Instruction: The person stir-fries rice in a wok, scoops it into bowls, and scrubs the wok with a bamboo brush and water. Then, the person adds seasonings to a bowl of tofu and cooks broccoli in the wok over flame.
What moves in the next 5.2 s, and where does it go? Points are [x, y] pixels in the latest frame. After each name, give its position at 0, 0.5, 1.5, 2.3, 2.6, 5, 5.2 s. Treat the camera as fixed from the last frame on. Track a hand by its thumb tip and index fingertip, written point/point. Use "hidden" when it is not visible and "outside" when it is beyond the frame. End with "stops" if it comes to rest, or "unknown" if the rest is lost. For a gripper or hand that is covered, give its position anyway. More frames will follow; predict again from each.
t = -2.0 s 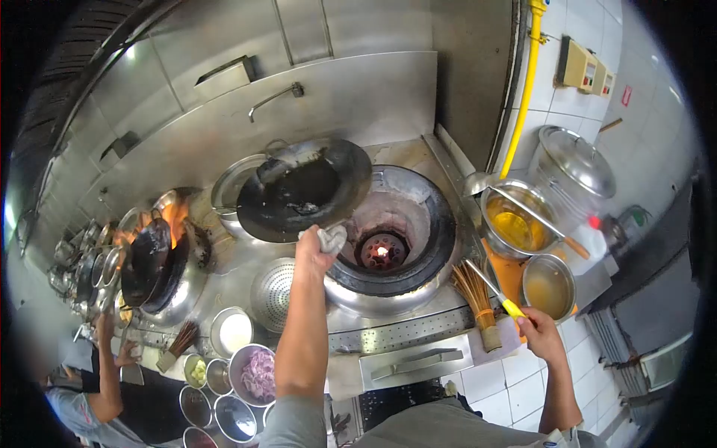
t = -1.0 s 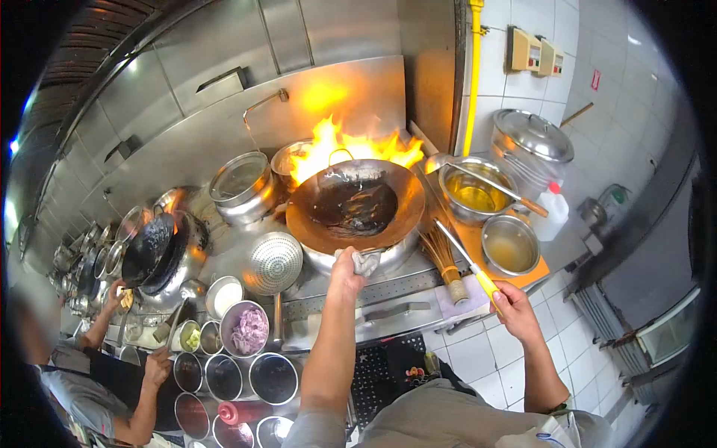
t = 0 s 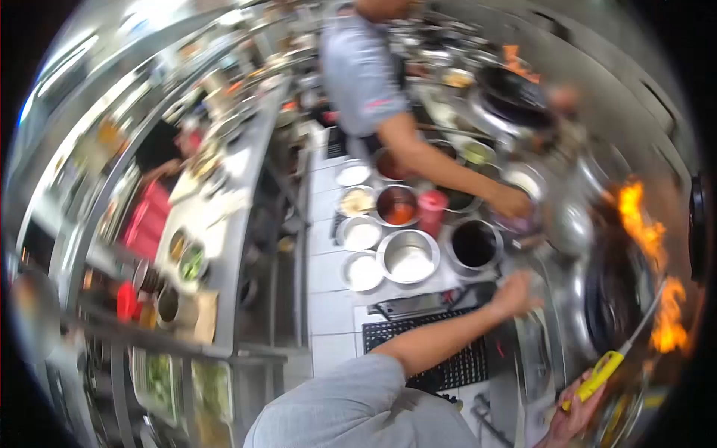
yellow long-neck lighter: [607, 365] [159, 168] [92, 176] stops
steel bowl for broccoli: [193, 262] [193, 262] [192, 261] [602, 248] [662, 224] hidden hidden
broccoli florets: [193, 263] [193, 263] [193, 263] [584, 237] [628, 281] [613, 301] [613, 301]
steel ladle with wooden handle: [619, 423] [619, 423] [619, 423] [619, 423] [619, 423] hidden [652, 264]
left hand: [535, 305]/[525, 276] [218, 308]/[213, 304] [195, 275]/[197, 279] [569, 261]/[561, 263] [641, 233]/[639, 227] unknown
right hand: [579, 396]/[596, 370] [169, 209]/[170, 173] [198, 253]/[199, 245] [445, 396]/[451, 385] [464, 421]/[468, 412] unknown

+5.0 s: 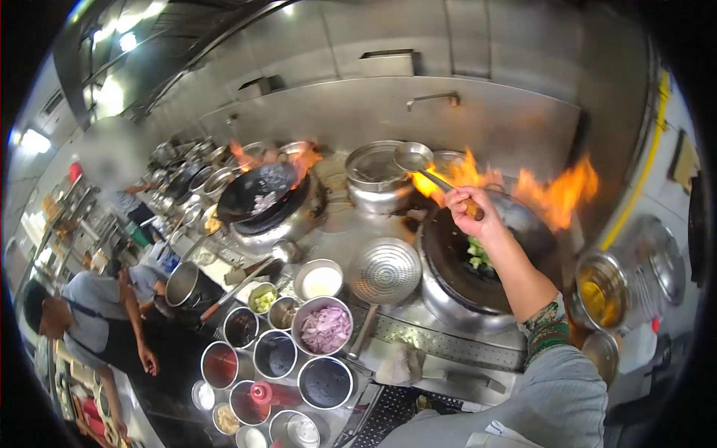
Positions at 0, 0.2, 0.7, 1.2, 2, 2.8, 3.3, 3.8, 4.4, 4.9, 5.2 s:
steel ladle with wooden handle: hidden [488, 218] [535, 276] [600, 285] hidden hidden hidden hidden hidden hidden hidden

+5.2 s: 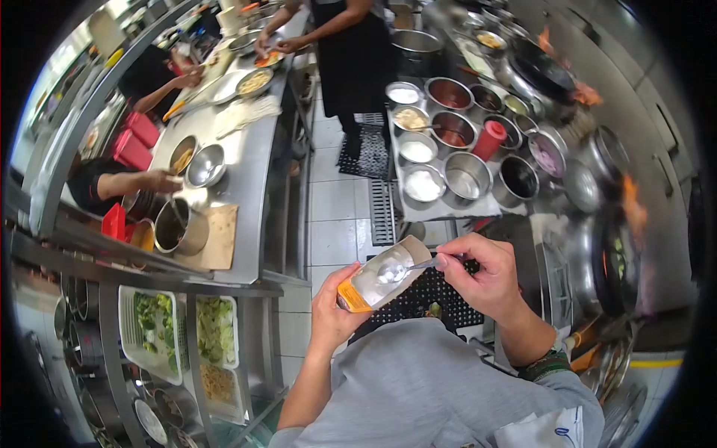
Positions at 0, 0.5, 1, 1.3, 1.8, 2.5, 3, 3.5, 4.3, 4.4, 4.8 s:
orange baking soda box: [383, 277] [530, 254] [589, 253] [589, 264] [502, 271] [197, 89] [148, 10] [146, 18] stops
metal baking soda spoon: [412, 268] [545, 258] [636, 276] [637, 281] [530, 267] hidden hidden hidden hidden hidden hidden
steel bowl of tofu: [183, 156] [183, 156] [183, 156] [183, 156] [183, 156] [183, 156] [183, 156] [188, 159] [225, 208] [242, 222] [301, 231]
left hand: [380, 304]/[356, 269] [500, 278]/[499, 241] [569, 276]/[568, 245] [573, 288]/[574, 255] [493, 302]/[475, 268] [254, 318]/[200, 283] [237, 317]/[225, 317] [239, 290]/[233, 297] [224, 241]/[230, 249] [235, 254]/[240, 266] [285, 257]/[282, 271]
right hand: [443, 258]/[445, 252] [558, 259]/[560, 254] [640, 273]/[638, 272] [642, 288]/[642, 288] [550, 264]/[553, 253] [202, 114]/[213, 73] [143, 14]/[161, 1] [200, 138]/[209, 137] [252, 178]/[262, 176] [251, 188]/[252, 178] [330, 231]/[313, 220]

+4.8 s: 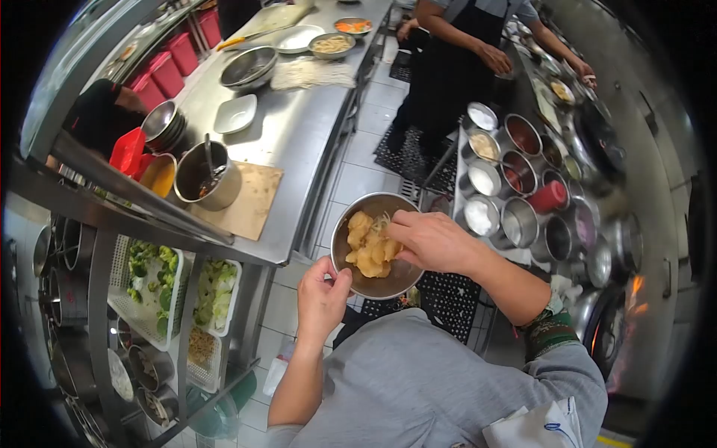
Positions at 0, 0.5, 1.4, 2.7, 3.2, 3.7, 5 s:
steel bowl of tofu: [378, 246] [441, 240] [447, 220] [458, 201] [436, 213] [462, 219] [447, 210]
long metal seasoning spoon: hidden [518, 160] [504, 154] [516, 210] [507, 218] [526, 187] [520, 151]
left hand: [348, 269]/[340, 283] [412, 257]/[406, 269] [436, 237]/[435, 245] [439, 213]/[434, 223] [420, 225]/[416, 234] [441, 228]/[435, 239] [435, 224]/[432, 233]
right hand: [407, 253]/[392, 236] [522, 216]/[527, 200] [513, 157]/[513, 157] [530, 222]/[529, 221] [528, 228]/[525, 229] [551, 202]/[548, 203] [537, 162]/[537, 163]

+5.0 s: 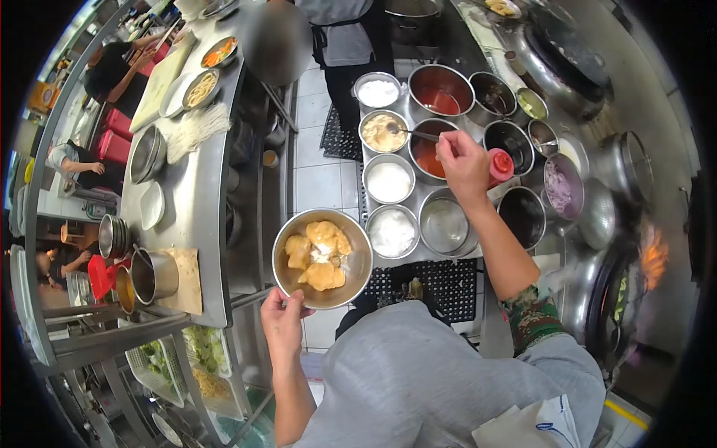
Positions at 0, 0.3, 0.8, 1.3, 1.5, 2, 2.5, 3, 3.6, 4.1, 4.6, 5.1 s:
steel bowl of tofu: [322, 259] [320, 257] [322, 254] [326, 223] [337, 226] [309, 226] [311, 191] [333, 148] [314, 238] [455, 206] [497, 209] [530, 212]
long metal seasoning spoon: [413, 133] [417, 179] [409, 182] [409, 187] [421, 127] [386, 87] [393, 89] [407, 114] [551, 138] [539, 141] [542, 144] [535, 142]
left hand: [299, 290]/[299, 301] [296, 288]/[296, 298] [297, 282]/[295, 294] [301, 244]/[296, 256] [304, 249]/[298, 262] [282, 257]/[280, 267] [286, 218]/[282, 230] [306, 173]/[299, 185] [278, 272]/[274, 280] [432, 235]/[429, 240] [481, 231]/[481, 233] [511, 225]/[511, 230]
right hand: [444, 141]/[446, 141] [450, 184]/[451, 183] [440, 186]/[438, 187] [468, 194]/[465, 197] [448, 137]/[447, 138] [403, 85]/[404, 87] [422, 91]/[420, 95] [434, 115]/[432, 117] [560, 140]/[558, 135] [549, 142]/[549, 144] [553, 136]/[549, 138] [542, 145]/[539, 145]

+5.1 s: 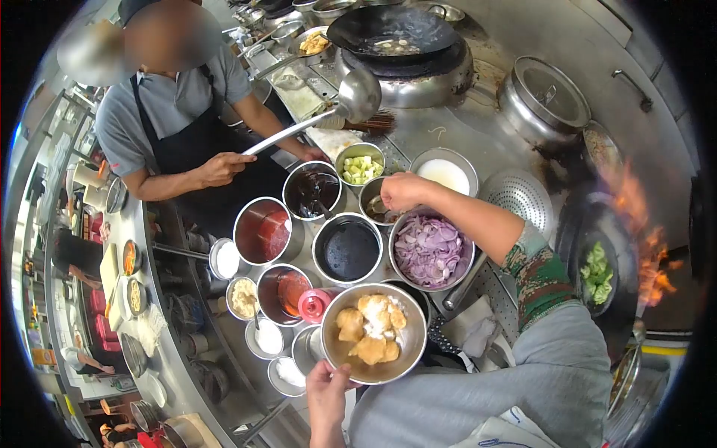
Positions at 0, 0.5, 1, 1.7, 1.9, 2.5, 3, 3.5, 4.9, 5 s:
steel bowl of tofu: [373, 333] [379, 283] [383, 270] [390, 334] [392, 332] [388, 334] [388, 336] [392, 332] [387, 336] [381, 347]
long metal seasoning spoon: [384, 207] [401, 193] [412, 185] [392, 193] [389, 199] [386, 202] [384, 202] [384, 206] [399, 209] [392, 203]
left hand: [346, 365]/[345, 372] [356, 316]/[355, 328] [360, 303]/[360, 315] [365, 368]/[366, 375] [365, 365]/[364, 374] [362, 366]/[361, 377] [361, 370]/[359, 380] [364, 363]/[360, 375] [361, 367]/[359, 375] [355, 379]/[353, 388]
right hand: [394, 205]/[392, 205] [422, 189]/[418, 187] [439, 186]/[437, 183] [395, 183]/[398, 186] [392, 197]/[394, 198] [392, 187]/[393, 190] [392, 195]/[393, 198] [393, 201]/[392, 201] [401, 186]/[399, 183] [378, 170]/[373, 165]

